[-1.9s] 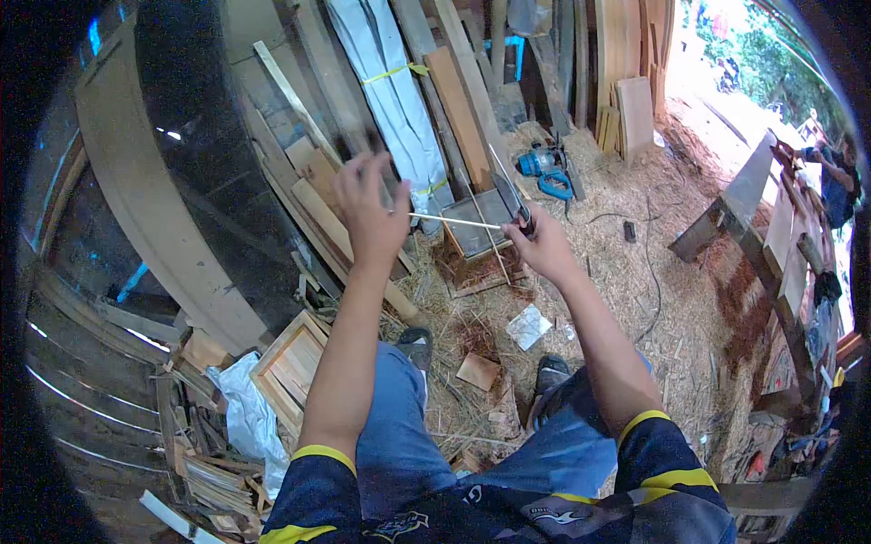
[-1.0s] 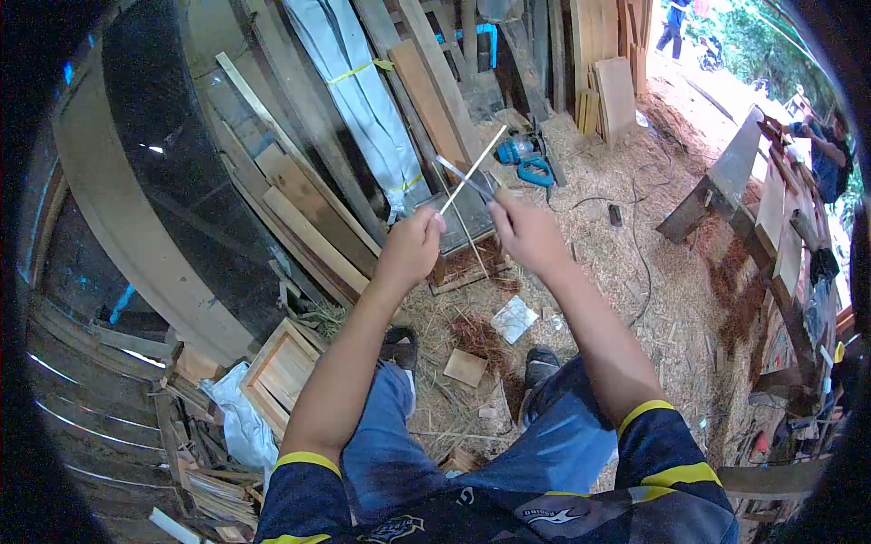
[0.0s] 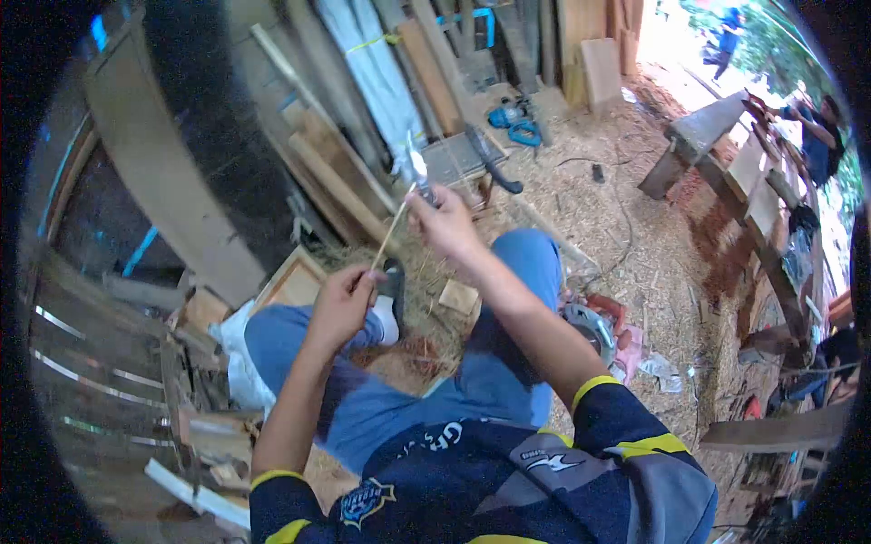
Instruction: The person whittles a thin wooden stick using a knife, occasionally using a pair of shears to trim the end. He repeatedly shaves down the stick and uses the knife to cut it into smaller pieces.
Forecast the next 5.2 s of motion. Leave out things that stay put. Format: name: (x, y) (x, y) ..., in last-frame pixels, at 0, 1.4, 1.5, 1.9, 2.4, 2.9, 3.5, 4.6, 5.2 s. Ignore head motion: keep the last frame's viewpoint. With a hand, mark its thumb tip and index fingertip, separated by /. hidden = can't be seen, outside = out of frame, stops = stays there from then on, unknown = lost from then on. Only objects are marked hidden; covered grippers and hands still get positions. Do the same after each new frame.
thin wooden stick: (392, 231) (259, 305) (264, 304) (263, 317) (273, 316) (274, 322) stops
small whittling knife: (422, 181) (343, 305) (346, 302) (330, 304) (314, 306) (305, 311) (314, 308) (344, 305) (343, 302)
left hand: (377, 278)/(385, 282) (250, 299)/(267, 306) (261, 295)/(276, 305) (271, 303)/(282, 313) (281, 305)/(285, 301) (281, 314)/(284, 313) stops
right hand: (408, 194)/(409, 202) (347, 311)/(354, 321) (351, 310)/(359, 318) (332, 309)/(342, 312) (319, 310)/(328, 313) (315, 315)/(322, 315) (320, 313)/(328, 314) (345, 311)/(354, 311) (349, 309)/(357, 311)

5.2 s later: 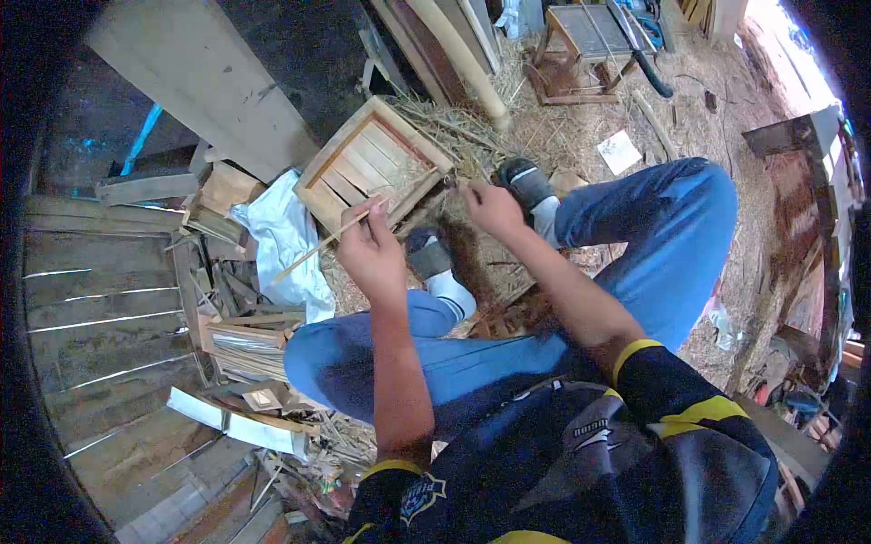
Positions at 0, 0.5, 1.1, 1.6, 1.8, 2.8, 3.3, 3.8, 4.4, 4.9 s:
thin wooden stick: (359, 218) (361, 218) (361, 213) (364, 214) (360, 215) (353, 213) (352, 211) (359, 210) (365, 198) (360, 200)
small whittling knife: (453, 180) (415, 202) (447, 188) (433, 196) (458, 188) (467, 187) (462, 188) (430, 200) (443, 193) (438, 191)
left hand: (374, 210)/(373, 203) (378, 206)/(380, 199) (377, 203)/(378, 197) (380, 203)/(382, 198) (377, 202)/(378, 202) (370, 200)/(370, 197) (371, 198)/(370, 195) (380, 197)/(380, 198) (387, 186)/(386, 185) (384, 184)/(382, 181)
right hand: (464, 190)/(471, 194) (433, 217)/(442, 213) (461, 196)/(468, 195) (449, 205)/(455, 204) (463, 198)/(469, 197) (466, 194)/(474, 194) (467, 192)/(476, 197) (443, 208)/(451, 211) (455, 204)/(455, 203) (450, 196)/(451, 196)

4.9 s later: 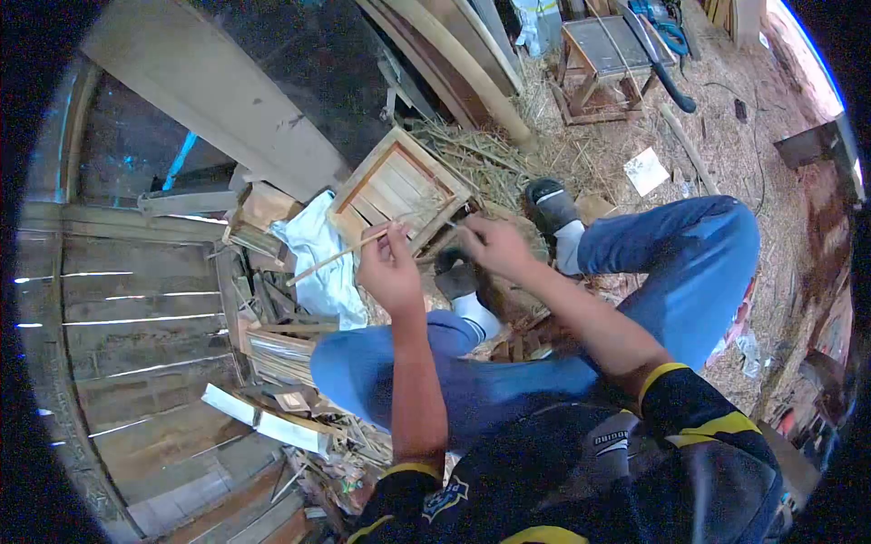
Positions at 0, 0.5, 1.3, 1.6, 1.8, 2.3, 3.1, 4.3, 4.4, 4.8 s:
small whittling knife: (450, 224) (456, 217) (448, 218) (477, 205) (478, 202) (477, 203) (474, 201) (460, 220) (472, 206) (470, 209)
left hand: (392, 225)/(390, 222) (385, 231)/(386, 227) (383, 225)/(383, 226) (385, 227)/(387, 231) (386, 224)/(387, 229) (391, 219)/(389, 224) (389, 233)/(389, 233) (381, 242)/(380, 240) stops
right hand: (461, 230)/(465, 228) (460, 226)/(463, 224) (462, 222)/(471, 222) (483, 213)/(490, 213) (483, 214)/(488, 212) (482, 210)/(489, 212) (483, 206)/(489, 213) (466, 223)/(476, 229) (476, 213)/(485, 221) (472, 215)/(483, 223)

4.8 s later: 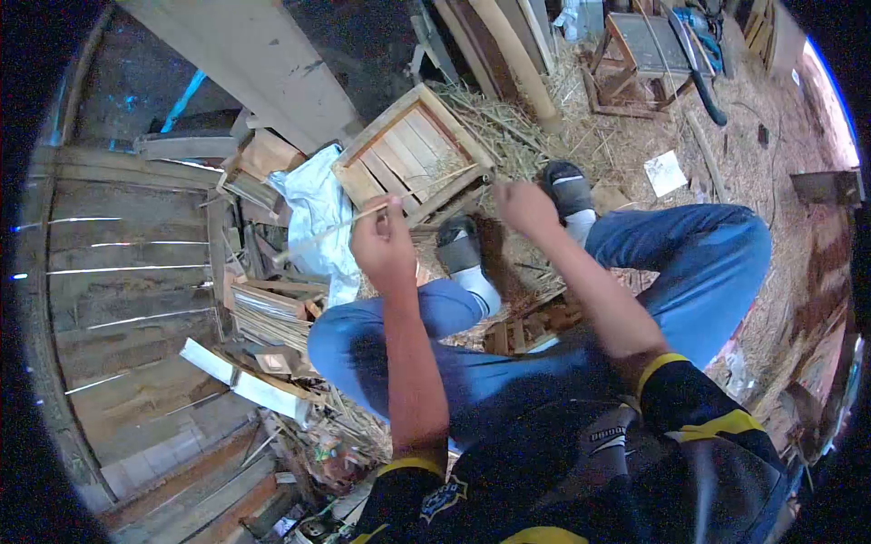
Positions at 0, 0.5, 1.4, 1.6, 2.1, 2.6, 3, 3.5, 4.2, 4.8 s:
thin wooden stick: (377, 208) (398, 211) (396, 221) (395, 224) (391, 223) (375, 215) (380, 223) (384, 222) stops
small whittling knife: (493, 178) (447, 199) (438, 206) (458, 199) (484, 183) (484, 189) (466, 195) (460, 195) (451, 200) (498, 182)
left hand: (393, 201)/(392, 201) (417, 202)/(416, 198) (413, 211)/(413, 207) (409, 216)/(408, 212) (406, 212)/(405, 210) (393, 205)/(395, 206) (393, 215)/(394, 218) (401, 211)/(399, 217) (401, 213)/(400, 222) (402, 207)/(402, 214)
right hand: (494, 185)/(502, 195) (459, 207)/(466, 217) (457, 218)/(464, 223) (469, 210)/(472, 214) (489, 190)/(492, 189) (489, 191)/(501, 198) (473, 200)/(482, 202) (472, 203)/(485, 210) (465, 213)/(479, 219) (508, 190)/(518, 200)

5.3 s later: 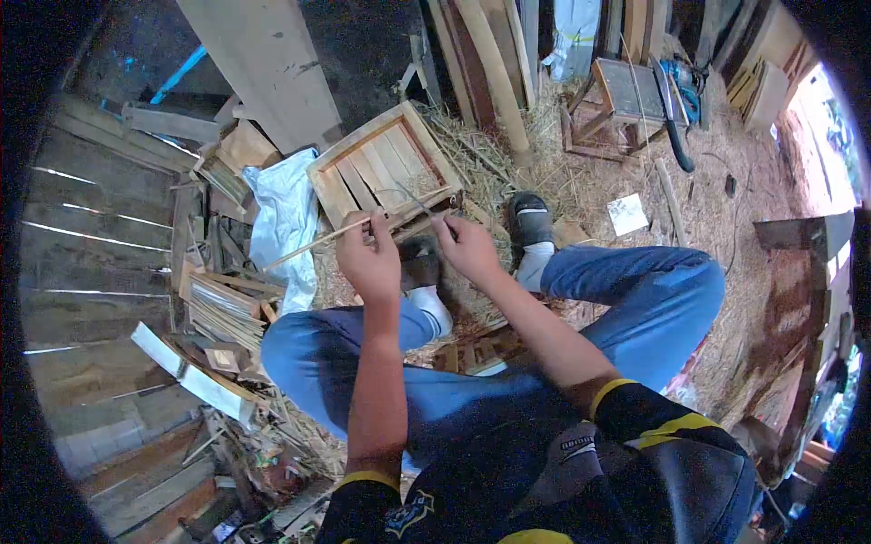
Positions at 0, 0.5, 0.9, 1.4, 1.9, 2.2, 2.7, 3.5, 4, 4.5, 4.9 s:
thin wooden stick: (358, 224) (350, 222) (349, 224) (347, 222) (347, 221) (345, 218) (359, 223) (366, 230) (377, 225) (376, 225) (367, 226)
small whittling knife: (426, 211) (466, 207) (432, 212) (465, 208) (445, 208) (469, 205) (464, 211) (466, 210) (439, 209) (465, 203) (456, 207)
left hand: (377, 212)/(375, 219) (371, 209)/(368, 219) (371, 211)/(366, 219) (368, 209)/(363, 216) (367, 211)/(363, 220) (367, 206)/(364, 217) (385, 210)/(379, 219) (391, 212)/(389, 223) stops
right hand: (436, 221)/(447, 230) (470, 211)/(480, 219) (435, 220)/(443, 227) (471, 208)/(480, 218) (454, 215)/(467, 226) (471, 208)/(484, 221) (466, 218)/(478, 229) (467, 215)/(476, 225) (444, 214)/(453, 222) (472, 210)/(480, 223) (460, 211)/(471, 224)

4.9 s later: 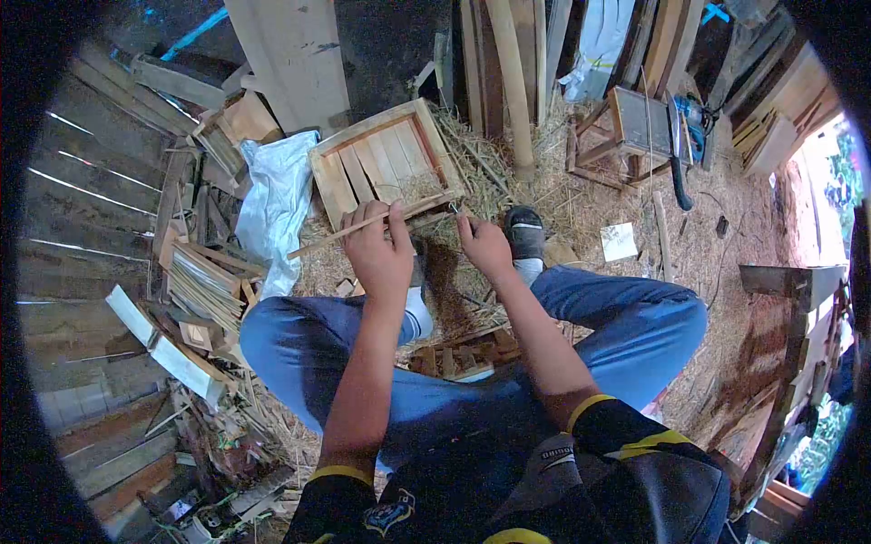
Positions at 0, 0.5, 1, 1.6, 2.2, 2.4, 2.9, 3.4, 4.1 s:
thin wooden stick: (370, 220) (365, 220) (362, 220) (364, 216) (358, 213) (356, 217) (357, 219) (293, 201) (201, 25)
small whittling knife: (456, 212) (462, 207) (447, 211) (444, 218) (469, 217) (462, 219) (469, 223) (556, 125) outside
left hand: (397, 206)/(390, 219) (393, 206)/(386, 217) (389, 205)/(384, 219) (381, 202)/(378, 217) (375, 203)/(373, 218) (375, 204)/(373, 218) (376, 209)/(372, 225) (283, 195)/(297, 211) (166, 49)/(194, 51)
right hand: (460, 217)/(467, 232) (465, 212)/(472, 230) (458, 219)/(466, 233) (455, 224)/(463, 236) (470, 225)/(477, 238) (460, 227)/(469, 240) (471, 227)/(478, 240) (554, 137)/(542, 157) (484, 20)/(524, 18)

